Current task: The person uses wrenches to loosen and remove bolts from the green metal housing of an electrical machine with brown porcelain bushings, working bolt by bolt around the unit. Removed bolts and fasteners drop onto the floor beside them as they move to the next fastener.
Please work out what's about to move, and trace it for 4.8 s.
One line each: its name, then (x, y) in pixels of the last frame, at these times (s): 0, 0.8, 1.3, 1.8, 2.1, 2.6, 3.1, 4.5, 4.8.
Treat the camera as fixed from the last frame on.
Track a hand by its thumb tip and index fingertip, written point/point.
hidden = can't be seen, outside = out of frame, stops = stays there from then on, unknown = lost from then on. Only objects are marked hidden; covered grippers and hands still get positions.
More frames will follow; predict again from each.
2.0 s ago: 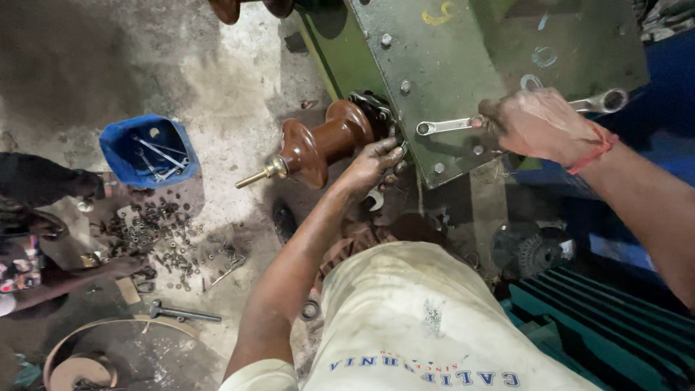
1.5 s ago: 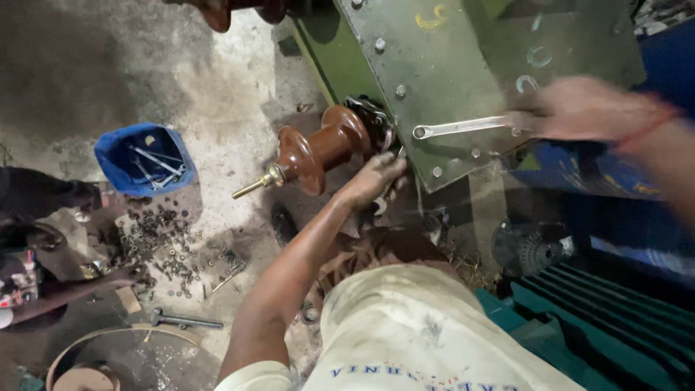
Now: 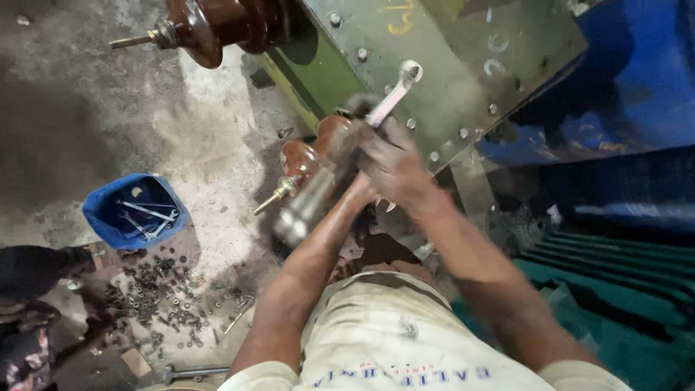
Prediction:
long double-ended ring spanner: (353, 147) (478, 92) (476, 111) (368, 188) (352, 94) (356, 127) (495, 97) (343, 109) (344, 108)
short open-ended spanner: (386, 195) (382, 175) (375, 175) (407, 203) (410, 169) (399, 175) (387, 181) (409, 182) (402, 175)
steel hex bolt: (410, 124) (402, 123) (394, 131) (430, 141) (432, 132) (419, 127) (409, 131) (418, 130) (417, 123)
left hand: (395, 141)/(402, 140) (391, 144)/(394, 148) (386, 161)/(387, 171) (408, 180)/(415, 189) (386, 160)/(404, 160) (388, 149)/(409, 142) (396, 146)/(402, 150) (406, 185)/(411, 191) (396, 164)/(403, 164)
right hand: (370, 123)/(358, 113) (429, 112)/(449, 109) (502, 98)/(521, 107) (325, 195)/(325, 212) (312, 39)/(305, 49) (351, 130)/(337, 129) (481, 102)/(475, 99) (288, 55)/(281, 65) (351, 84)/(341, 83)

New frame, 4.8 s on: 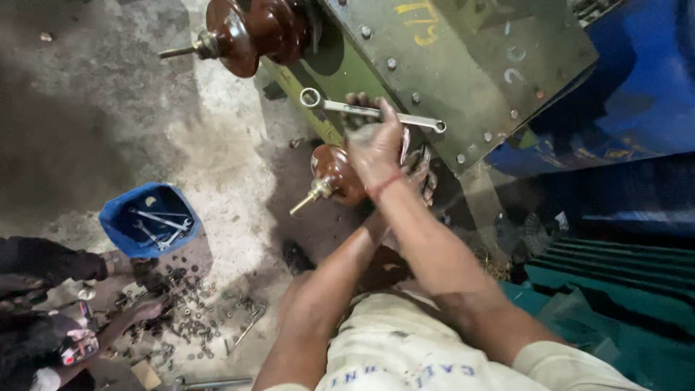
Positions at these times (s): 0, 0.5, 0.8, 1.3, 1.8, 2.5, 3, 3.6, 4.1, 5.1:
long double-ended ring spanner: (371, 113) (512, 146) (504, 123) (494, 157) (374, 147) (370, 134) (513, 124) (496, 108) (483, 186) (368, 122)
short open-ended spanner: (422, 179) (409, 184) (413, 189) (407, 186) (435, 198) (419, 192) (407, 187) (400, 180) (424, 185) (413, 184)
steel hex bolt: (440, 127) (431, 136) (422, 136) (421, 140) (442, 134) (437, 130) (437, 130) (422, 128) (434, 136) (433, 130)
left hand: (416, 169)/(423, 169) (413, 159)/(422, 156) (417, 160)/(423, 151) (406, 181)/(406, 195) (438, 197)/(442, 208) (419, 163)/(428, 169) (410, 155)/(417, 157) (407, 154)/(412, 161) (421, 174)/(428, 186) (417, 159)/(426, 158)
right hand: (379, 90)/(369, 89) (488, 146)/(494, 147) (482, 130)/(502, 133) (509, 164)/(529, 178) (329, 125)/(332, 142) (377, 136)/(369, 125) (486, 128)/(488, 127) (484, 116)/(486, 119) (496, 206)/(501, 212) (389, 108)/(378, 107)

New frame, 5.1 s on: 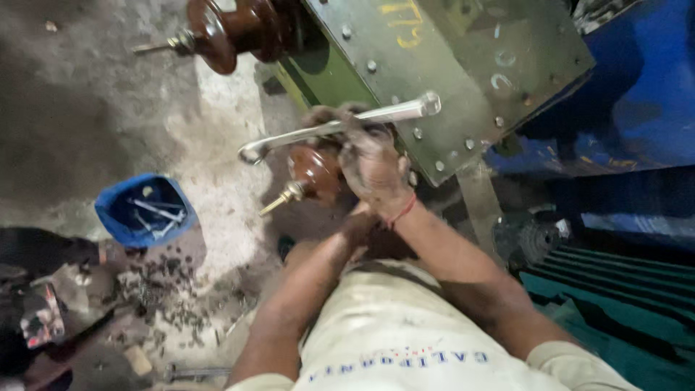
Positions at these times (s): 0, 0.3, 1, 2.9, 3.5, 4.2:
long double-ended ring spanner: (340, 126) (491, 144) (482, 113) (453, 146) (487, 124) (413, 219)
short open-ended spanner: (396, 187) (392, 187) (381, 188) (395, 185) (385, 190) (407, 207)
steel hex bolt: (417, 134) (417, 134) (402, 133) (419, 134) (407, 138) (430, 147)
left hand: (402, 162)/(412, 162) (396, 158)/(404, 155) (385, 159)/(390, 160) (402, 161)/(408, 151) (393, 169)/(398, 158) (427, 199)/(433, 216)
right hand: (362, 112)/(350, 111) (457, 128)/(458, 142) (449, 125)/(449, 123) (441, 138)/(428, 135) (468, 128)/(468, 131) (385, 245)/(392, 262)

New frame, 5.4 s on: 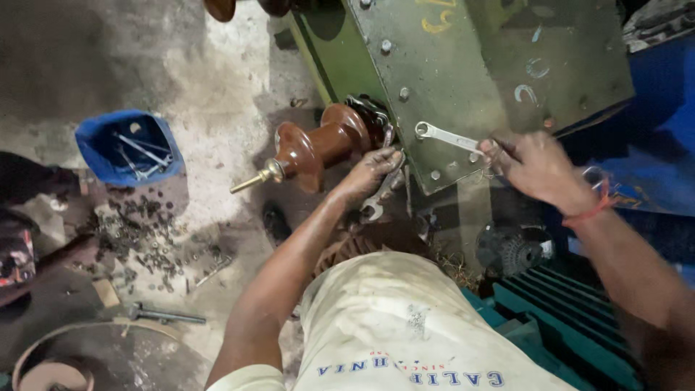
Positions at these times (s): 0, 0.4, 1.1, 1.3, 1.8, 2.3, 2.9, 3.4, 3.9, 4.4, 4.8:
long double-ended ring spanner: (508, 154) (499, 113) (393, 215) (351, 123) (367, 47) (485, 148) (511, 126) (495, 107) (443, 215) (344, 124) (516, 165)
short open-ended spanner: (386, 186) (381, 188) (393, 198) (411, 190) (404, 177) (392, 182) (386, 182) (377, 178) (399, 182) (401, 181) (395, 180)
steel hex bolt: (421, 129) (414, 132) (432, 146) (428, 139) (422, 130) (422, 130) (415, 122) (403, 119) (427, 134) (426, 123) (419, 118)
left hand: (399, 154)/(404, 165) (396, 156)/(402, 164) (405, 182)/(408, 204) (396, 193)/(401, 209) (410, 171)/(415, 169) (401, 157)/(404, 142) (394, 158)/(402, 141) (387, 156)/(393, 161) (399, 168)/(405, 187) (406, 173)/(408, 180) (407, 149)/(410, 153)
right hand: (480, 146)/(485, 149) (481, 124)/(477, 120) (361, 223)/(365, 244) (306, 87)/(305, 102) (318, 21)/(296, 27) (499, 192)/(477, 176) (514, 124)/(528, 131) (519, 111)/(531, 114) (449, 235)/(438, 243) (289, 91)/(284, 107) (474, 207)/(457, 215)

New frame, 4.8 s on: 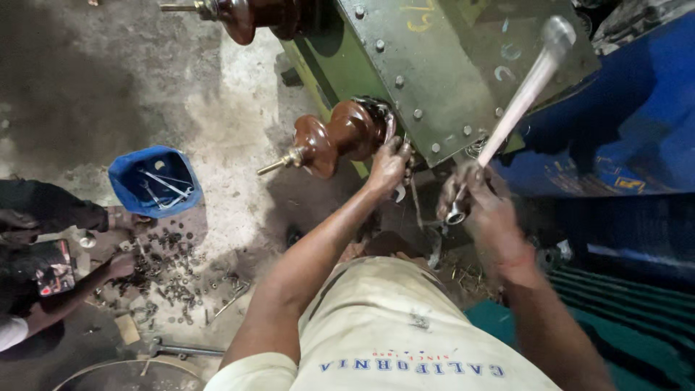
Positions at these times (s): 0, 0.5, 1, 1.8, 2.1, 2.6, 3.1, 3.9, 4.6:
long double-ended ring spanner: (506, 124) (489, 127) (469, 94) (464, 158) (484, 79) (482, 107) (482, 104) (477, 145) (496, 175)
short open-ended spanner: (402, 174) (391, 173) hidden hidden hidden hidden hidden hidden (389, 186)
steel hex bolt: (417, 114) (411, 111) (397, 116) (411, 95) (402, 105) (405, 97) (405, 114) (418, 110) (418, 113)
left hand: (409, 143)/(413, 148) (401, 125)/(402, 142) (401, 116)/(389, 146) (412, 107)/(396, 103) (408, 108)/(396, 132) (405, 98)/(382, 93) (400, 116)/(385, 130) (390, 91)/(401, 108) (393, 179)/(389, 168)
right hand: (475, 169)/(461, 180) (489, 125)/(518, 131) (472, 102)/(496, 102) (473, 183)/(495, 190) (513, 74)/(481, 83) (480, 126)/(525, 121) (494, 126)/(535, 117) (460, 158)/(500, 172) (475, 171)/(487, 175)

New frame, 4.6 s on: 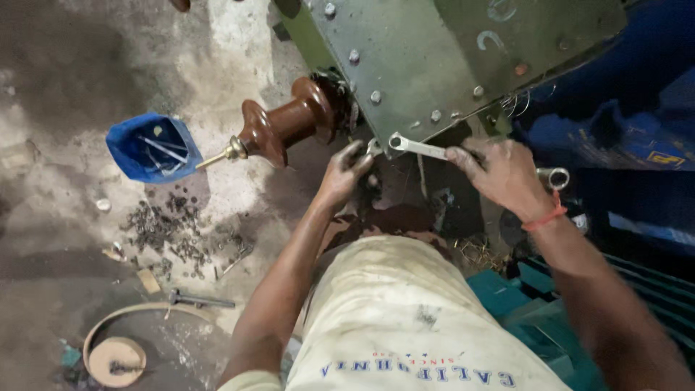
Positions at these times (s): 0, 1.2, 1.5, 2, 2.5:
long double-ended ring spanner: (478, 161) (539, 109) (505, 137) (558, 103) (534, 110)
short open-ended spanner: (367, 165) (284, 264) (287, 270) (311, 253) (320, 265)
left hand: (369, 159)/(369, 144) (289, 246)/(289, 233) (292, 245)/(289, 233) (314, 225)/(308, 216) (316, 243)/(316, 234)
right hand: (452, 157)/(469, 160) (497, 108)/(518, 108) (483, 131)/(503, 135) (530, 99)/(534, 95) (512, 110)/(509, 111)

